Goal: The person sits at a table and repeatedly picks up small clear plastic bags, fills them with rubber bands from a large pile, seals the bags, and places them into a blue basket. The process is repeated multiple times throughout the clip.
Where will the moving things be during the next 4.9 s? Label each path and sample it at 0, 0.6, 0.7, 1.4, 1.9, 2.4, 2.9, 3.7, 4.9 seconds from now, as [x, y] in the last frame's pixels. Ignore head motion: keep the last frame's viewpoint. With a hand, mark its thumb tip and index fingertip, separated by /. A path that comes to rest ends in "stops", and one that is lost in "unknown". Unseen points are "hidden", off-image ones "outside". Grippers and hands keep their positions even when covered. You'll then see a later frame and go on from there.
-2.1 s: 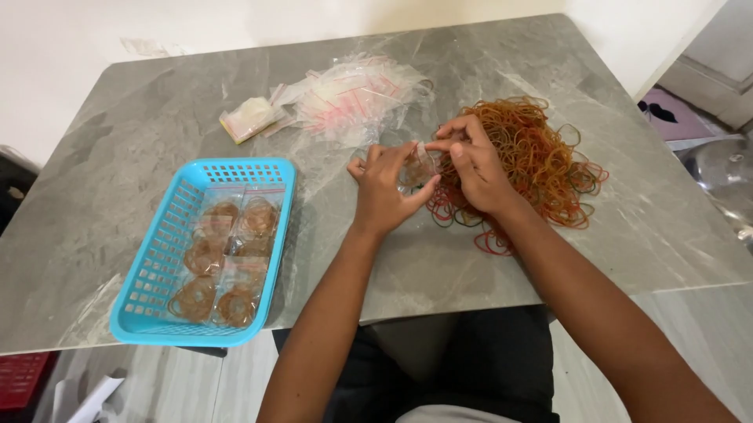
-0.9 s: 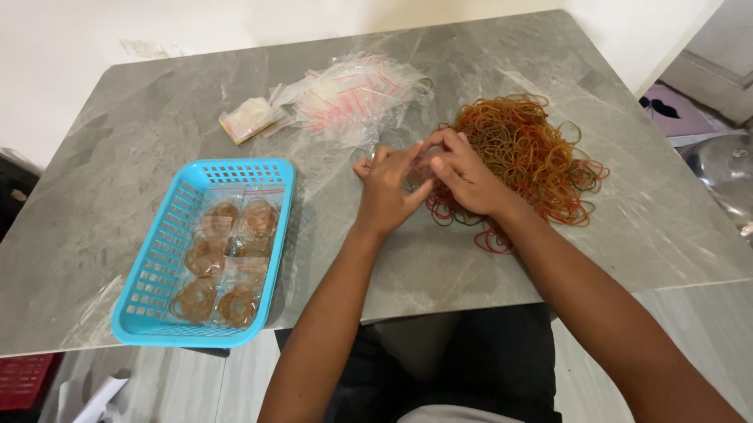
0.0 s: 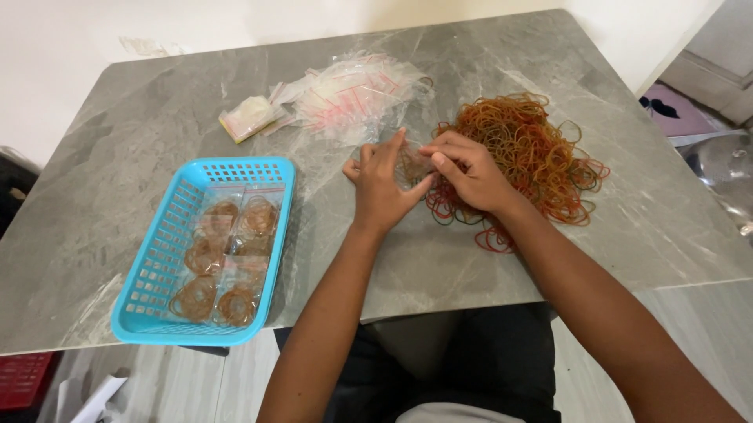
thin orange rubber band: hidden hidden hidden [514, 160] [521, 128] [444, 147] [435, 157] [427, 160] [424, 167]
left hand: [430, 180]/[404, 132] [427, 172]/[403, 135] [427, 173]/[400, 134] [431, 175]/[402, 136] [431, 176]/[404, 137] [435, 182]/[412, 136] stops
right hand: [436, 154]/[417, 151] [467, 137]/[463, 129] [491, 128]/[492, 126] [515, 158]/[518, 161] [524, 127]/[526, 129] [451, 140]/[450, 142] [443, 145]/[442, 148] [437, 149]/[434, 152] [430, 162]/[431, 163]

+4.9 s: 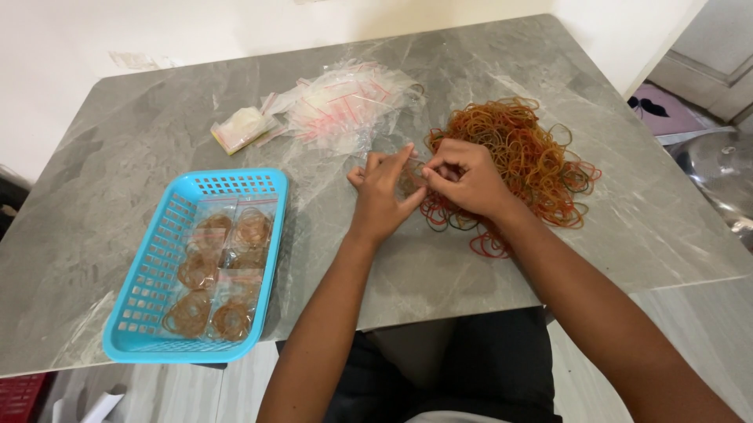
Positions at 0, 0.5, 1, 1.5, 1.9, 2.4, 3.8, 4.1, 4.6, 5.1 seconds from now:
thin orange rubber band: hidden hidden hidden [464, 148] [435, 160] [437, 161] [422, 167] hidden hidden hidden
left hand: [422, 190]/[410, 146] [425, 185]/[399, 143] [425, 185]/[399, 144] [425, 186]/[400, 143] [425, 190]/[408, 146] [424, 188]/[407, 146] [426, 189]/[410, 147] [416, 183]/[394, 142] [408, 166]/[402, 157] [406, 166]/[404, 162]
right hand: [423, 169]/[425, 170] [459, 130]/[456, 135] [477, 161]/[475, 150] [468, 148]/[467, 144] [443, 152]/[441, 150] [448, 148]/[447, 152] [428, 154]/[421, 161] [414, 181]/[415, 168] [426, 165]/[426, 154] [427, 161]/[427, 141]

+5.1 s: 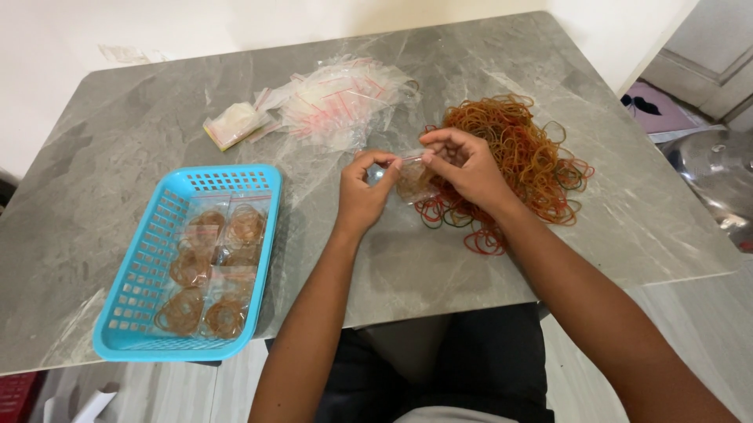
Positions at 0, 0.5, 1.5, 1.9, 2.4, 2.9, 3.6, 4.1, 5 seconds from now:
small clear zip bag of rubber bands: [414, 177] [410, 180] [421, 189] [420, 186] [394, 170] [393, 162] [403, 173] [403, 179] [404, 167]
left hand: [402, 162]/[400, 158] [402, 162]/[401, 159] [412, 170]/[411, 166] [408, 168]/[408, 165] [380, 156]/[380, 154] [375, 145]/[376, 143] [409, 171]/[410, 164] [413, 172]/[417, 157] [383, 154]/[382, 148]
right hand: [423, 157]/[423, 138] [419, 160]/[418, 156] [415, 172]/[414, 168] [418, 170]/[417, 168] [437, 149]/[436, 148] [411, 171]/[405, 165] [409, 171]/[404, 168] [404, 173]/[410, 177] [412, 161]/[404, 150]

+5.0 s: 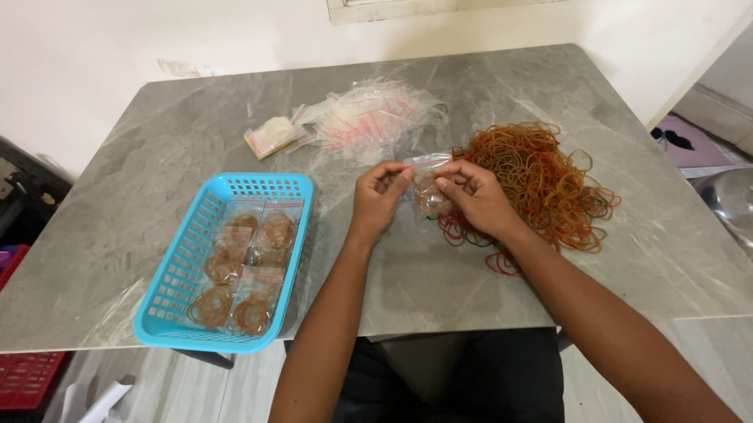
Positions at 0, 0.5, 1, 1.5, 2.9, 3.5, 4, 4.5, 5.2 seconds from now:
small clear zip bag of rubber bands: [431, 184] [432, 192] [439, 200] [434, 199] [437, 178] [436, 183] stops
left hand: [411, 170]/[410, 165] [422, 178]/[421, 174] [435, 192]/[435, 187] [429, 187]/[429, 186] [437, 194]/[439, 187] [435, 191]/[438, 196] [434, 189]/[431, 206] [434, 202]/[432, 194] [431, 200]/[428, 189]
right hand: [438, 179]/[431, 168] [434, 185]/[433, 172] [435, 192]/[437, 188] [441, 188]/[438, 183] [459, 164]/[456, 159] [437, 187]/[434, 173] [432, 185]/[432, 170] [448, 170]/[444, 166] [454, 170]/[448, 163]

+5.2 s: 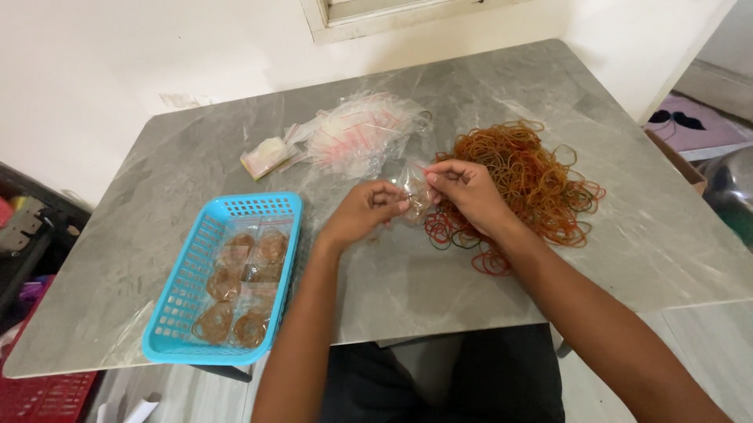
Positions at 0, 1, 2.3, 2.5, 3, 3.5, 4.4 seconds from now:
small clear zip bag of rubber bands: [414, 192] [265, 249] [236, 277] [232, 281] [220, 285] [225, 285] [227, 288]
left hand: [409, 207]/[407, 197] [237, 268]/[238, 255] [254, 288]/[255, 267] [254, 289]/[251, 270] [248, 314]/[256, 291] [247, 314]/[253, 294] [236, 310]/[249, 294]
right hand: [429, 176]/[425, 170] [288, 221]/[277, 213] [246, 281]/[256, 273] [237, 290]/[252, 280] [234, 291]/[256, 284] [232, 291]/[251, 286] [230, 318]/[258, 307]

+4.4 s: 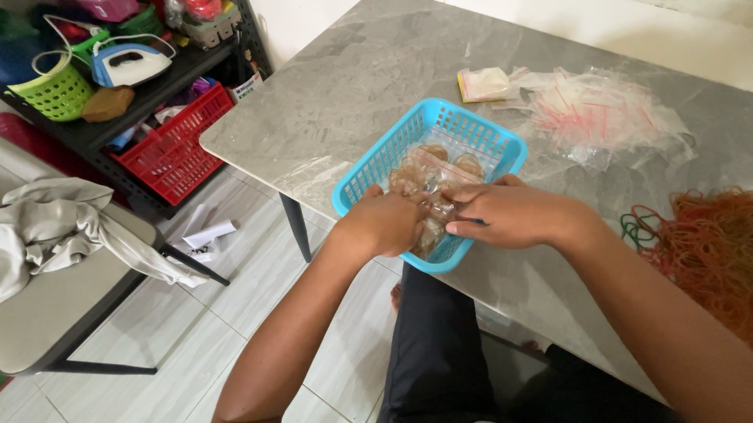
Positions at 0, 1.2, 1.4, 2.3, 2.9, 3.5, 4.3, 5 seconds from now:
small clear zip bag of rubber bands: [440, 200] [491, 203] stops
small empty clear zip bag: hidden [571, 161] [589, 175] [708, 180] [684, 190] [677, 194] [673, 208] [654, 203]
left hand: [422, 221]/[428, 212] [559, 131]/[553, 126] [565, 144]/[554, 142] [701, 184]/[712, 185] [691, 201]/[688, 197] [680, 192]/[679, 195] [662, 237]/[711, 185] [660, 242]/[681, 189]
right hand: [445, 231]/[456, 234] [599, 162]/[607, 146] [601, 178]/[607, 161] [717, 173]/[695, 181] [694, 191]/[680, 194] [686, 201]/[677, 203] [691, 207]/[678, 190] [670, 210]/[689, 197]

